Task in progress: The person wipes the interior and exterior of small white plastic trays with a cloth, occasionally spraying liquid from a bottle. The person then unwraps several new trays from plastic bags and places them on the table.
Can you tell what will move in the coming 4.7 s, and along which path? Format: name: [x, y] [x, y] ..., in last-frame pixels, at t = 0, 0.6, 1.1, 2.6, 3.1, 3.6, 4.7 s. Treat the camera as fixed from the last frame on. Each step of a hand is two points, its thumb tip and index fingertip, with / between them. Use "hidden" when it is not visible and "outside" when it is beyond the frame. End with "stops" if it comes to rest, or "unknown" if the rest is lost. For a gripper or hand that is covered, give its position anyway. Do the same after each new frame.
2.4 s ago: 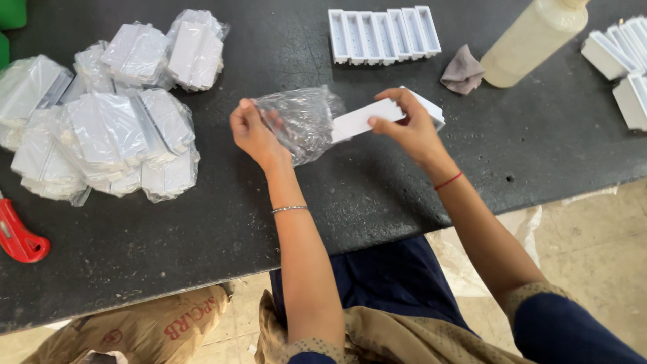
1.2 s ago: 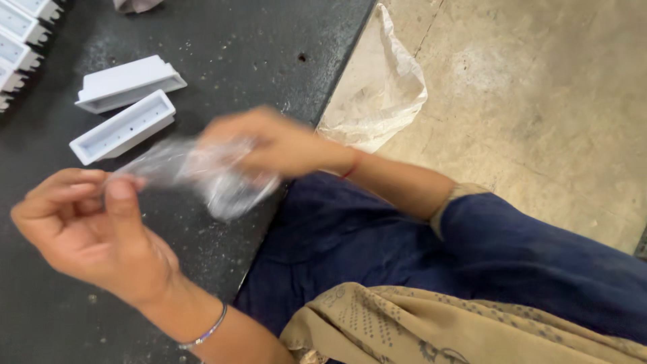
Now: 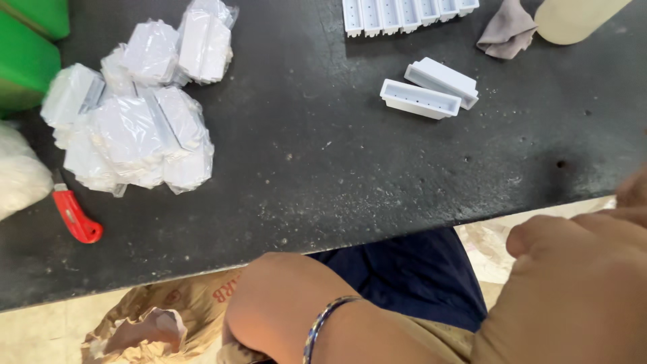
clear plastic bag: [205, 48] [205, 48] [216, 20] [347, 136] [348, 137] [346, 138] [350, 141]
left hand: outside [492, 61]/[500, 28] [224, 50]/[185, 8] [341, 129]/[340, 117] [340, 131]/[337, 119] [338, 129]/[337, 121] [338, 131]/[342, 126]
right hand: [630, 131]/[638, 129] [461, 5]/[460, 4] [428, 41]/[417, 35] [354, 124]/[347, 112] [351, 128]/[345, 117] [343, 129]/[344, 119] [351, 133]/[348, 121]

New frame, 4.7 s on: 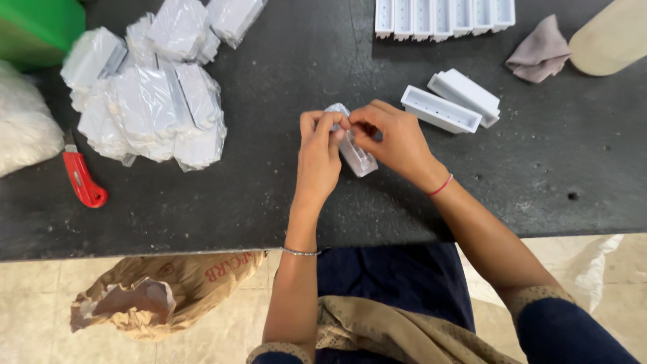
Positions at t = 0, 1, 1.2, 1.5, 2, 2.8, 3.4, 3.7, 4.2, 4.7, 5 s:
clear plastic bag: [352, 142] [351, 143] [349, 143] [350, 145] [351, 144] [357, 147] [357, 149] [358, 152] [310, 141] [340, 147] [346, 153]
white plastic tray: [355, 142] [354, 143] [352, 143] [353, 145] [354, 143] [360, 145] [359, 146] [360, 148] [312, 136] [342, 142] [346, 149]
white plastic tray: [349, 145] [348, 146] [346, 147] [347, 148] [348, 147] [354, 151] [355, 154] [357, 158] [310, 148] [341, 157] [348, 161]
left hand: [341, 130]/[345, 125] [339, 129]/[345, 126] [339, 129]/[345, 127] [343, 131]/[348, 129] [341, 134]/[345, 128] [345, 140]/[340, 132] [347, 145]/[341, 135] [344, 145]/[336, 143] [283, 147]/[277, 146] [324, 155]/[313, 147] [338, 162]/[329, 159]
right hand: [353, 134]/[352, 121] [355, 130]/[351, 122] [356, 132]/[354, 123] [356, 122]/[351, 121] [357, 121]/[355, 120] [360, 137]/[359, 127] [361, 136]/[364, 131] [366, 135]/[366, 132] [410, 86]/[409, 92] [349, 149]/[340, 122] [348, 154]/[346, 134]

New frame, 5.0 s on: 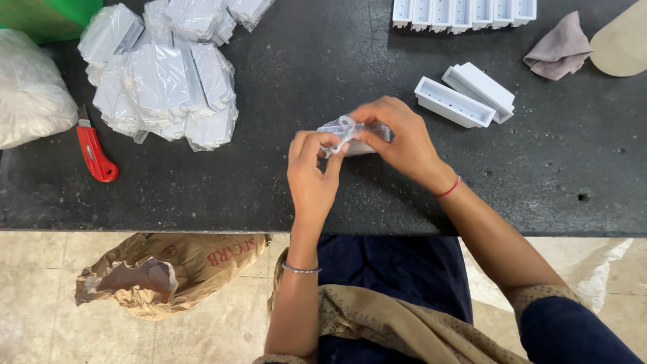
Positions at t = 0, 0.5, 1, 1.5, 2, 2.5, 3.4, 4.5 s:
clear plastic bag: [354, 136] [354, 147] [354, 148] [353, 147] [349, 143] [338, 155] [326, 145] [333, 129]
white plastic tray: [355, 132] [353, 142] [352, 145] [350, 145] [338, 151] [335, 158] [325, 144] [362, 122]
white plastic tray: [356, 145] [358, 153] [356, 157] [356, 155] [345, 160] [341, 166] [314, 164] [312, 155]
left hand: [346, 145]/[337, 141] [349, 153]/[340, 142] [340, 149]/[331, 145] [327, 140]/[321, 142] [323, 149]/[307, 134] [335, 148]/[329, 142] [333, 189]/[289, 137] [294, 153]/[286, 135]
right hand: [356, 138]/[355, 118] [362, 146]/[368, 138] [378, 155]/[386, 141] [380, 129]/[386, 124] [397, 105]/[404, 102] [353, 143]/[339, 136] [322, 161]/[325, 154] [367, 126]/[377, 90]

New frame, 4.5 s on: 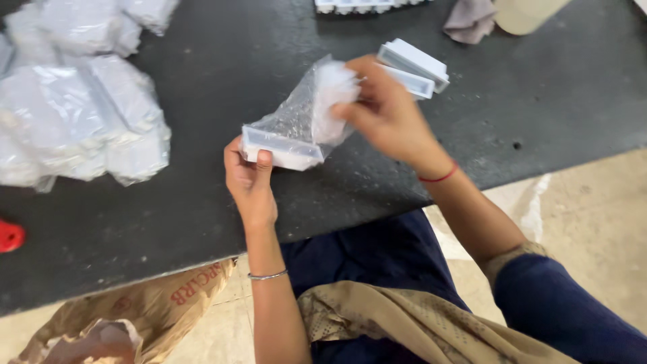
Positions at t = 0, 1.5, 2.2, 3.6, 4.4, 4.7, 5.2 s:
clear plastic bag: [301, 116] [312, 150] [313, 158] [291, 156] [289, 160] [305, 202] [376, 152]
white plastic tray: [332, 103] [442, 43] stops
white plastic tray: [281, 150] [291, 161] [298, 169] [372, 107] [371, 136] stops
left hand: [263, 151]/[248, 135] [253, 152]/[263, 132] [258, 155]/[261, 154] [225, 159]/[232, 159] [227, 160]/[233, 163] [270, 169]/[267, 170] [362, 177]/[356, 164]
right hand: [338, 105]/[342, 66] [285, 163]/[281, 135] [292, 179]/[288, 146] [360, 115]/[355, 86] [338, 146]/[330, 70] [315, 210]/[290, 156] [379, 162]/[381, 136]

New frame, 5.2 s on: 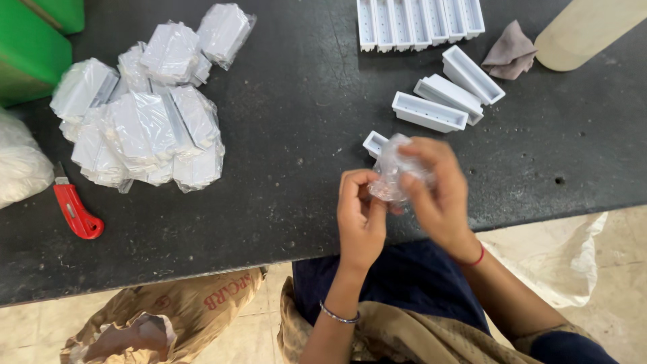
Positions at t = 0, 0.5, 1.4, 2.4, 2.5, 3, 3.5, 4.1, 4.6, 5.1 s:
clear plastic bag: [398, 170] [597, 197] hidden hidden hidden hidden hidden hidden hidden hidden
white plastic tray: [394, 158] [394, 158] [394, 158] [394, 158] [394, 158] [385, 144] [335, 104] [337, 107] [325, 105] [321, 105]
grey-mauve cloth: [510, 52] [510, 52] [510, 52] [510, 52] [510, 52] [510, 52] [510, 52] [497, 48] [521, 42] outside
translucent plastic bottle: [586, 27] [586, 27] [586, 27] [586, 27] [586, 27] [586, 27] [586, 27] [586, 27] [586, 27] [596, 3]
left hand: [384, 192]/[379, 180] [444, 205]/[453, 186] [399, 173]/[405, 162] [338, 170]/[341, 163] [329, 164]/[332, 156] [335, 71]/[347, 72] [308, 87]/[328, 82] [307, 85]/[326, 85] [293, 89]/[314, 83] [290, 89]/[310, 83]
right hand: [401, 179]/[402, 155] [606, 199]/[597, 195] [558, 216]/[574, 222] [553, 169]/[553, 165] [486, 167]/[491, 157] [390, 150]/[396, 133] [494, 31]/[490, 23] [479, 61]/[497, 41] [517, 43]/[531, 18] outside

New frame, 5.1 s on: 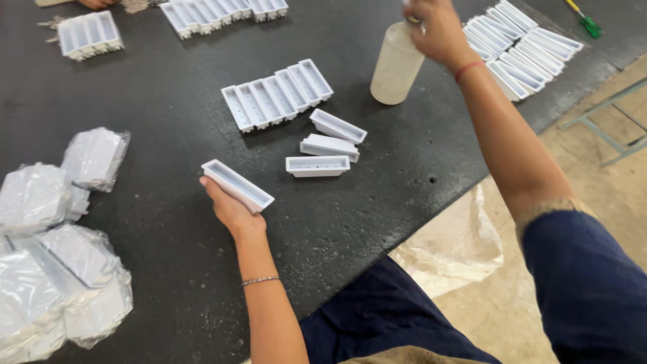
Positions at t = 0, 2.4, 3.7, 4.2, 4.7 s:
white plastic tray: [237, 186] [245, 182] [266, 180] [268, 180] [217, 191]
grey-mauve cloth: [412, 14] hidden [276, 143] [252, 152] [246, 211]
translucent plastic bottle: [399, 61] [384, 65] stops
left hand: [202, 183]/[219, 171] [211, 174]/[235, 155] [245, 155]/[251, 147] [246, 156]/[245, 147] [180, 177]/[190, 165]
right hand: [422, 23]/[414, 13] outside/[438, 6] [278, 140]/[272, 128] [270, 164]/[256, 153] [268, 205]/[247, 206]

